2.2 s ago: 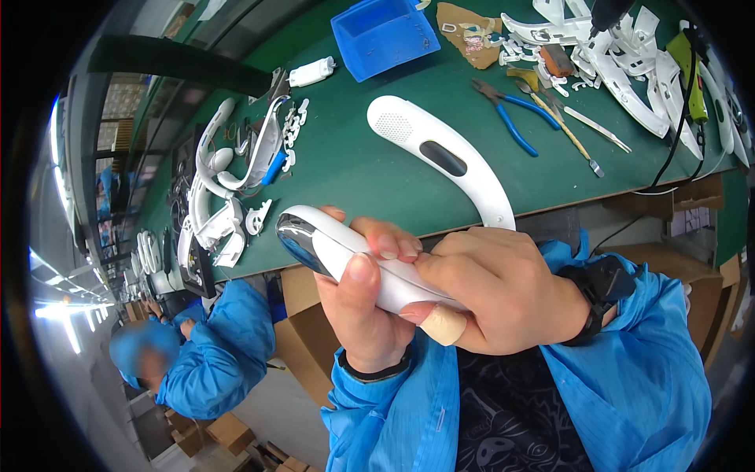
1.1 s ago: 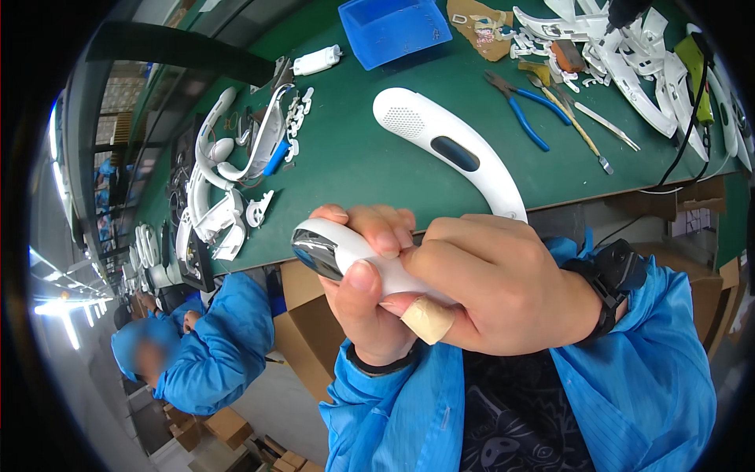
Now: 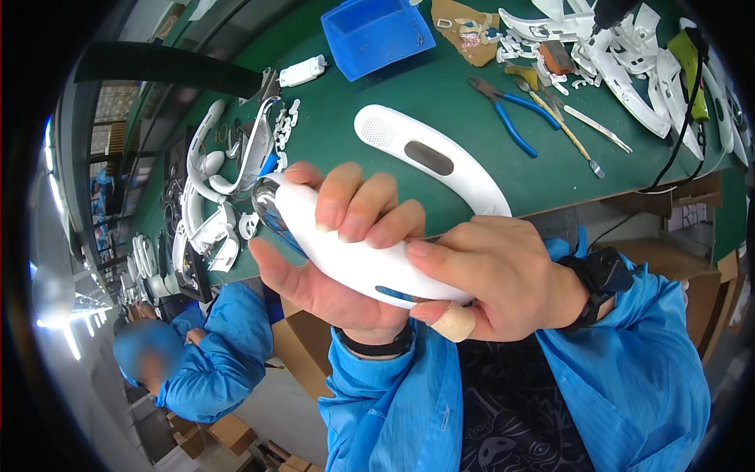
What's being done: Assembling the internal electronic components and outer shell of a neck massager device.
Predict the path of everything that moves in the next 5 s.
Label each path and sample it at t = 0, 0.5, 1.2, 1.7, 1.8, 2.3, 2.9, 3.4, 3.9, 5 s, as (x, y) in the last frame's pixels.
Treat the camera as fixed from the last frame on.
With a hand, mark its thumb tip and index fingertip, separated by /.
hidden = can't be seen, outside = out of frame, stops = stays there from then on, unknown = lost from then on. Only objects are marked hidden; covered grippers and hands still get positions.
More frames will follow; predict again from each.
white U-shaped neck massager: (407, 274) (446, 239) (446, 227) (426, 281) (394, 313) (430, 273) (430, 292) (452, 285) (453, 284) (408, 268)
left hand: (244, 249)/(280, 165) (227, 188)/(258, 162) (231, 211)/(245, 146) (289, 444)/(248, 214) (280, 436)/(269, 266) (248, 354)/(286, 255) (214, 366)/(241, 294) (247, 370)/(278, 288) (269, 353)/(246, 241) (213, 407)/(229, 354)
right hand: (423, 306)/(414, 250) (511, 208)/(470, 176) (440, 252)/(434, 136) (439, 320)/(385, 187) (406, 324)/(365, 213) (402, 299)/(400, 237) (423, 326)/(406, 247) (447, 317)/(431, 245) (422, 329)/(418, 227) (438, 283)/(461, 247)

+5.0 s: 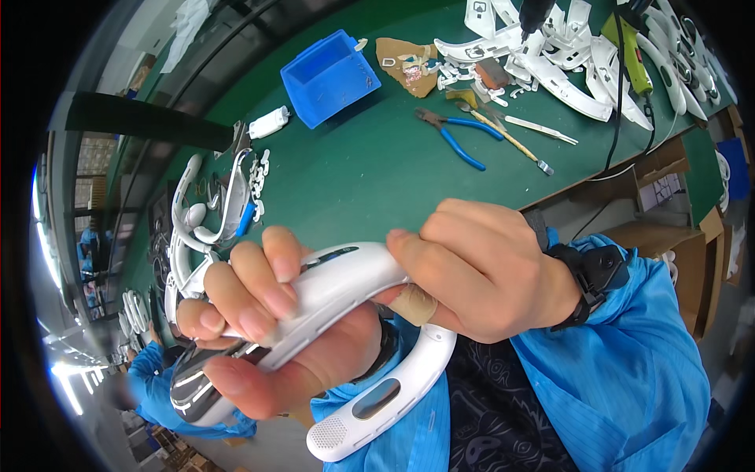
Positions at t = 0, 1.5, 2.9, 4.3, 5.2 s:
white U-shaped neck massager: (360, 271) (399, 283) (389, 283) (333, 266) (339, 293)
left hand: (210, 397)/(223, 350) (268, 374)/(272, 291) (235, 376)/(247, 305) (182, 328)/(201, 170) (216, 243)/(223, 206)
right hand: (399, 290)/(408, 253) (374, 329)/(368, 258) (371, 322)/(359, 259) (401, 318)/(393, 180) (370, 321)/(363, 223)

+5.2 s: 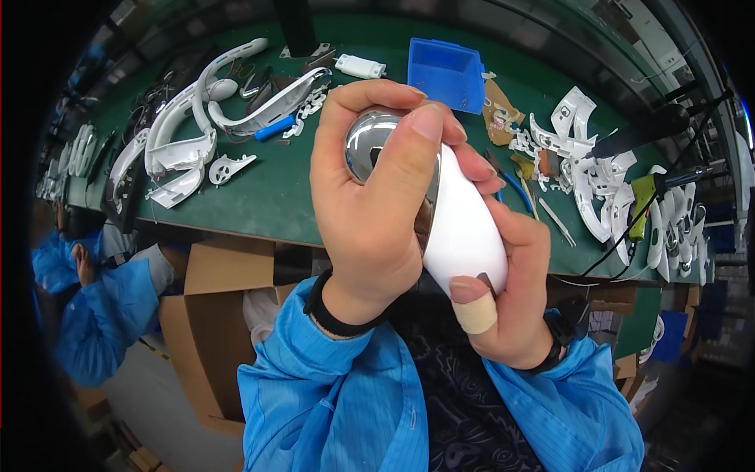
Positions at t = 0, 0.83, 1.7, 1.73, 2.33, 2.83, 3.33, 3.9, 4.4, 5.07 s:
white U-shaped neck massager: (466, 242) (466, 253) (477, 245) (479, 243) (499, 265) (497, 277) (447, 252) (459, 231) (461, 212) (421, 158)
left hand: (421, 110)/(414, 91) (369, 90)/(417, 123) (305, 85)/(400, 57) (315, 83)/(409, 59) (314, 127)/(466, 84) (308, 144)/(480, 114) (306, 86)/(363, 78) (360, 99)/(366, 92) (338, 85)/(375, 91) (355, 227)/(401, 216)
right hand: (440, 286)/(484, 202) (447, 294)/(488, 205) (511, 272)/(475, 193) (517, 267)/(477, 192) (550, 274)/(475, 232) (553, 259)/(469, 237) (501, 302)/(442, 223) (468, 252)/(457, 206) (512, 175)/(443, 198) (533, 205)/(550, 128)

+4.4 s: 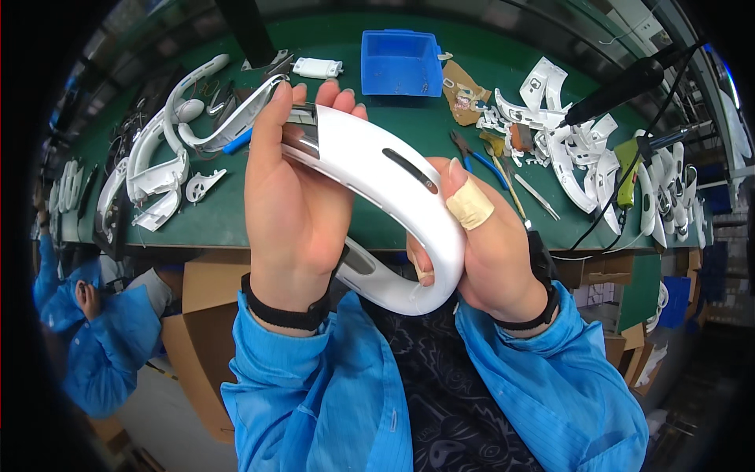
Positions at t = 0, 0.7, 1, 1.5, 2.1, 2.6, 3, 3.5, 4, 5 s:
white U-shaped neck massager: (413, 198) (360, 148) (347, 130) (395, 129) (427, 172) (501, 258) (499, 334) (482, 179) (392, 113) (387, 114)
left hand: (275, 91)/(315, 90) (291, 227)/(351, 210) (230, 192)/(265, 232) (264, 178)/(290, 220) (267, 179)/(338, 221) (399, 245)/(449, 272) (422, 331)/(441, 362) (297, 288)/(368, 176) (344, 192)/(322, 134) (343, 184)/(321, 138)
right hand: (461, 152)/(395, 186) (480, 179)/(494, 94) (493, 188)/(492, 90) (521, 190)/(514, 119) (555, 245)/(563, 175) (544, 321)/(572, 248) (538, 367)/(562, 334) (542, 287)/(555, 207) (451, 187)/(459, 141) (454, 187)/(457, 144)

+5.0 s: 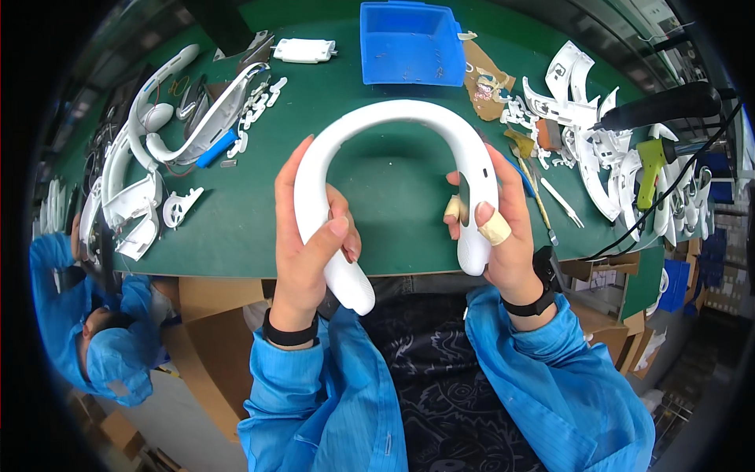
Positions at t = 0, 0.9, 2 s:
white U-shaped neck massager: (399, 111) (403, 100) (364, 228)
left hand: (347, 213)/(312, 143) (382, 211)/(393, 158) (298, 257)/(295, 199)
right hand: (482, 204)/(482, 145) (520, 208)/(503, 143) (479, 362)/(566, 309)

